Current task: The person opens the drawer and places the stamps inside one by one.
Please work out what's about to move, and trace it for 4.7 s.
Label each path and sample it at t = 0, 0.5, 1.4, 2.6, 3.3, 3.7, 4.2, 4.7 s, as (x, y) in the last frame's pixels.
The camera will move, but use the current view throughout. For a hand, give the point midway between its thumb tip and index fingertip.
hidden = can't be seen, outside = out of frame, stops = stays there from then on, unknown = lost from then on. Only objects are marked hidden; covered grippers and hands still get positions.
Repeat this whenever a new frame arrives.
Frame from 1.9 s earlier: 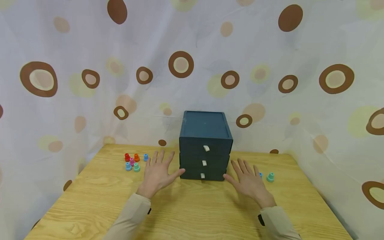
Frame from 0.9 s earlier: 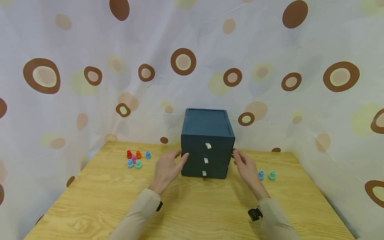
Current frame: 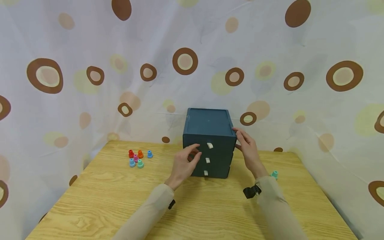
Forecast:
dark blue drawer with white pull tab: (209, 143) (209, 143) (209, 144) (210, 148) (211, 152) (211, 153) (211, 155) (211, 157)
left hand: (205, 149) (213, 149) (216, 145) (218, 153) (218, 160) (217, 163) (218, 166) (218, 169)

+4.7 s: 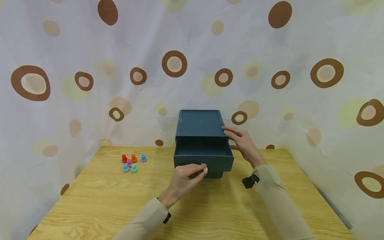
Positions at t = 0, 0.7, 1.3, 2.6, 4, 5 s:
left hand: (211, 168) (211, 172) (211, 174) (178, 170) (157, 157) (138, 155)

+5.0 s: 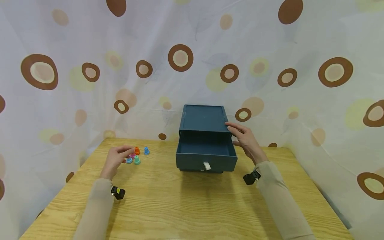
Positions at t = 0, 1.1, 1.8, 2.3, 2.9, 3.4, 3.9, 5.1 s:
light blue stamp: (129, 160) (129, 160) (129, 159) (128, 161) (127, 160) (125, 152) (130, 147) (144, 139)
left hand: (141, 148) (136, 153) (138, 157) (138, 158) (136, 157) (134, 148) (138, 143) (151, 135)

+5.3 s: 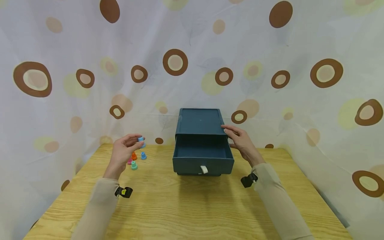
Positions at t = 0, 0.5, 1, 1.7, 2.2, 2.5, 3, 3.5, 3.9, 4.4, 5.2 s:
light blue stamp: (142, 142) (151, 139) (163, 139) (172, 140) (187, 140) (195, 141) (201, 143) (208, 145) (208, 148) (210, 148) (211, 150)
left hand: (150, 138) (158, 135) (170, 136) (179, 136) (193, 137) (201, 138) (207, 140) (213, 142) (214, 144) (216, 144) (211, 141)

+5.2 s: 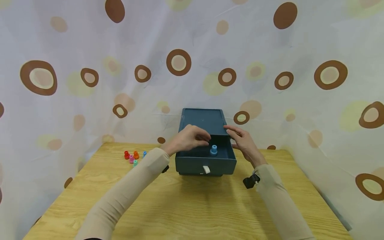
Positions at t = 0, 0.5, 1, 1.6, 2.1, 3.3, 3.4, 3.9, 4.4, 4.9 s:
left hand: (213, 141) (204, 137) (192, 138) (183, 141) (176, 145) (159, 151) (158, 151) (149, 151) (143, 154) (144, 158)

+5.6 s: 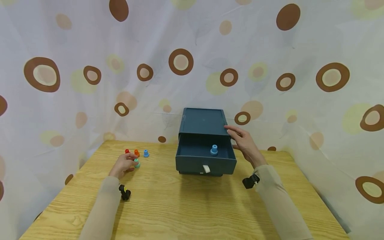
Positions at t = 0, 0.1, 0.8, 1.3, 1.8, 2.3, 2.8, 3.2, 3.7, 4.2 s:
mint green stamp: (137, 163) (137, 163) (137, 163) (141, 161) (146, 156) (148, 152) (150, 147) (154, 144) (159, 141) (166, 138)
left hand: (145, 159) (145, 159) (145, 160) (150, 156) (155, 152) (156, 148) (158, 143) (162, 139) (167, 136) (172, 133)

